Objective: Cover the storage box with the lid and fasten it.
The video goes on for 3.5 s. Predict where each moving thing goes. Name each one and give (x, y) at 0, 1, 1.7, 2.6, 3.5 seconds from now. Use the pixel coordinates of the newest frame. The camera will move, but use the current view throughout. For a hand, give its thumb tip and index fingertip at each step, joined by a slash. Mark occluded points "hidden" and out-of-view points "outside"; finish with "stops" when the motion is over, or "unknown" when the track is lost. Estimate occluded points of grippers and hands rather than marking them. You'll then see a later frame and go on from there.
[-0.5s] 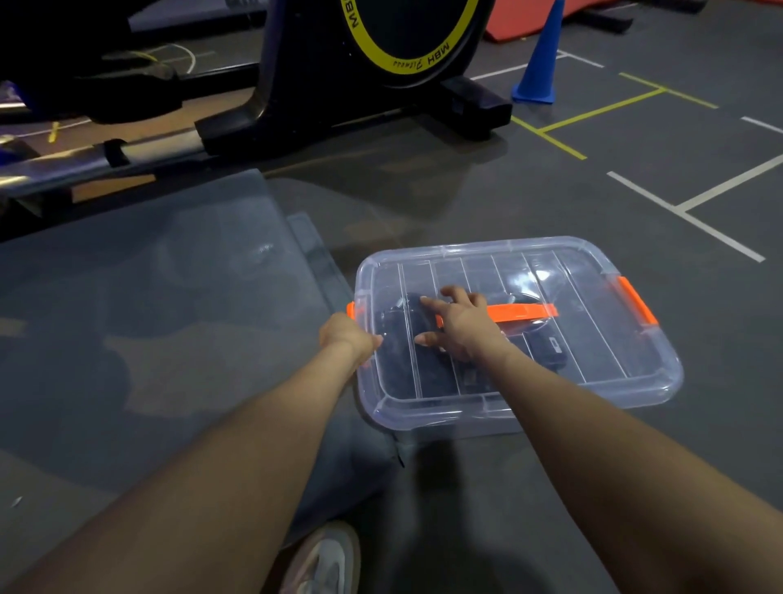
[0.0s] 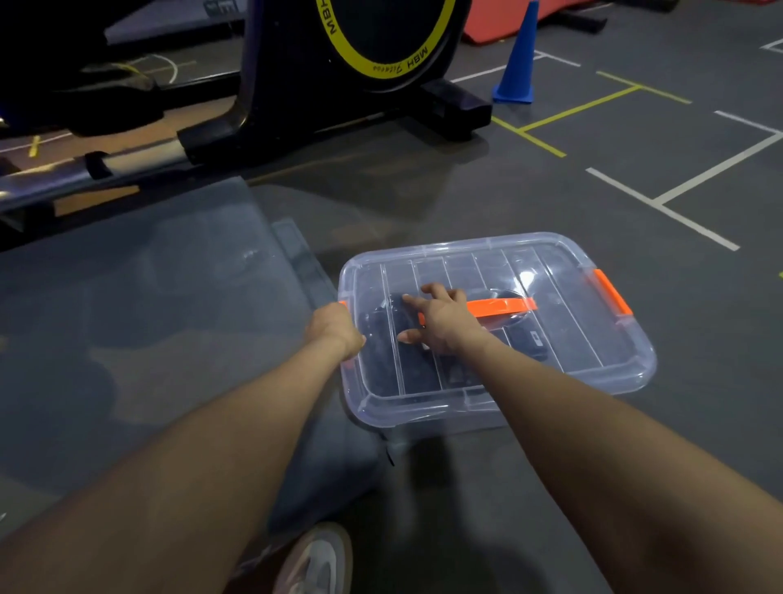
clear plastic storage box with orange-handled lid: (492, 328) (486, 333) (437, 282) (420, 281) (389, 287)
left hand: (361, 336)/(341, 325) (489, 381)/(501, 368) (378, 305)/(391, 296) (475, 365)/(466, 334) (383, 376)/(383, 338)
right hand: (398, 331)/(404, 292) (567, 388)/(562, 360) (450, 338)/(452, 328) (526, 338)/(511, 313) (457, 357)/(443, 335)

